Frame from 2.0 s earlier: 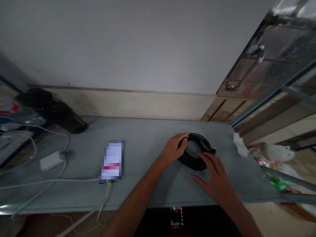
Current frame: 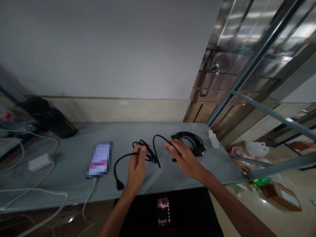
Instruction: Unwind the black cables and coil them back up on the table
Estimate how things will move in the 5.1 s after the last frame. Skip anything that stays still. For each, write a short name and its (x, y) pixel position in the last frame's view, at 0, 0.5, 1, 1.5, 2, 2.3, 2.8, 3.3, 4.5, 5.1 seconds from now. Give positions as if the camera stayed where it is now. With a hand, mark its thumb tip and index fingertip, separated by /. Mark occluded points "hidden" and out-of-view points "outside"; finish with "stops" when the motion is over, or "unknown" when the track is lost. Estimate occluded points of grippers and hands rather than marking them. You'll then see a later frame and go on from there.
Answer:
black HDMI cable: (148, 151) (178, 152) (174, 149) (137, 150) (139, 152) (145, 144) (149, 140) (150, 138) (146, 143) (146, 143)
left hand: (147, 145)/(150, 149) (111, 145)/(114, 141) (135, 149)/(142, 148) (134, 153)/(140, 153) (136, 151)/(129, 145) (141, 126)/(142, 130) (150, 135)/(149, 131) (145, 130)/(145, 126) (140, 125)/(139, 125) (132, 122)/(132, 125)

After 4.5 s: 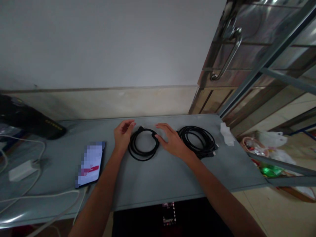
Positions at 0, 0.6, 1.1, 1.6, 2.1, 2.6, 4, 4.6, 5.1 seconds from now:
black HDMI cable: hidden (196, 141) (227, 108) (175, 109) (165, 115) (169, 106) (164, 115) (190, 107) (165, 129)
left hand: (135, 123)/(134, 122) (123, 120)/(124, 123) (116, 119)/(122, 124) (159, 147)/(150, 128) (159, 141)/(161, 132) (152, 139)/(162, 133) (140, 127)/(144, 124) (129, 128)/(132, 126) (141, 133)/(146, 130)
right hand: (157, 136)/(155, 128) (197, 146)/(196, 145) (261, 97)/(245, 111) (196, 95)/(186, 107) (171, 106)/(166, 112) (174, 95)/(166, 105) (263, 86)/(238, 100) unknown

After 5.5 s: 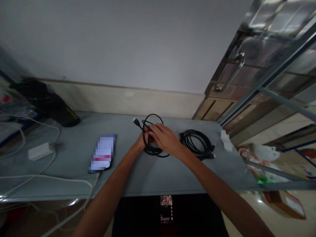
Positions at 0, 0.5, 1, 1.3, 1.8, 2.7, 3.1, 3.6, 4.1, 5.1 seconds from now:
black HDMI cable: (154, 134) (155, 132) (160, 125) (160, 123) (159, 127) (162, 121) (168, 124) (158, 129) (158, 133) (155, 136)
left hand: (156, 130)/(154, 134) (157, 132)/(160, 134) (158, 127)/(162, 128) (154, 125)/(160, 124) (151, 125)/(161, 122) (151, 122)/(158, 119) (152, 129)/(162, 124) (145, 115)/(160, 123) (154, 124)/(150, 125) (148, 121)/(146, 119)
right hand: (151, 133)/(146, 127) (162, 135)/(157, 127) (173, 125)/(168, 123) (170, 127)/(165, 128) (149, 147)/(155, 138) (160, 135)/(156, 131) (169, 128)/(166, 131) (152, 143)/(154, 141) (149, 152)/(156, 145) (162, 145)/(165, 136)

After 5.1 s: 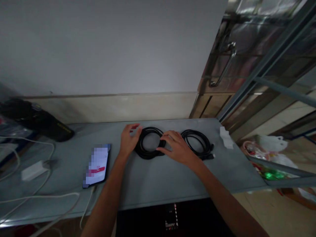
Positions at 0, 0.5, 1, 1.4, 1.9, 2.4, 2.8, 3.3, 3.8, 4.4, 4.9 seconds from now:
black HDMI cable: (197, 144) (193, 146) (223, 115) (264, 79) (170, 130) (165, 148) (191, 122) (217, 120) (210, 126) (141, 134) (147, 136)
left hand: (141, 127)/(140, 125) (137, 126)/(138, 126) (143, 128)/(143, 127) (172, 166)/(170, 148) (168, 172)/(173, 143) (152, 137)/(159, 137) (134, 130)/(143, 125) (130, 132)/(137, 121) (139, 133)/(147, 123) (132, 122)/(145, 123) (136, 122)/(140, 125)
right hand: (157, 151)/(160, 142) (194, 148)/(197, 151) (246, 109)/(236, 120) unknown

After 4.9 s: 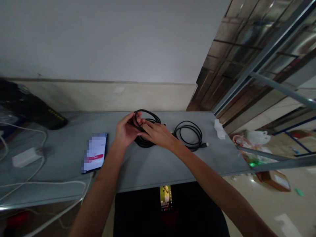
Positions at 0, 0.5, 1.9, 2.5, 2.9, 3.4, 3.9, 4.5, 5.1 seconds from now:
black HDMI cable: (147, 123) (147, 132) (146, 134) stops
black HDMI cable: (189, 136) (189, 136) (189, 136) (189, 136) (189, 136) (188, 135) (195, 136) (213, 141) (211, 143)
left hand: (134, 110)/(138, 114) (139, 125)/(136, 116) (127, 111)/(127, 113) (125, 112)/(126, 114) (132, 112)/(133, 116) (143, 118)/(143, 118) (157, 128)/(154, 131) (187, 158)/(186, 158) (187, 159)/(187, 159)
right hand: (138, 136)/(138, 127) (143, 151)/(148, 141) (175, 190)/(170, 186) (181, 192)/(178, 195) (191, 171)/(188, 168) (182, 146)/(185, 147) (195, 135)/(196, 140) (228, 136)/(217, 135) (223, 143)/(217, 136)

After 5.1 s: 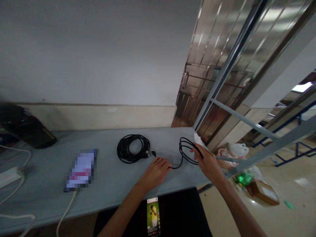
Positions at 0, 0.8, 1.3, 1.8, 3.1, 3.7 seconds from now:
black HDMI cable: (188, 152) (202, 134) (208, 136) (166, 156) (144, 142) (154, 150)
left hand: (170, 169)/(170, 169) (167, 168)/(169, 169) (169, 175)/(173, 174) (168, 172)/(171, 171) (131, 153)/(131, 146) (145, 155)/(139, 145)
right hand: (195, 151)/(191, 146) (302, 104)/(280, 107) (303, 106)/(276, 107) (172, 160)/(166, 159) (137, 162)/(139, 153) (151, 173)/(152, 160)

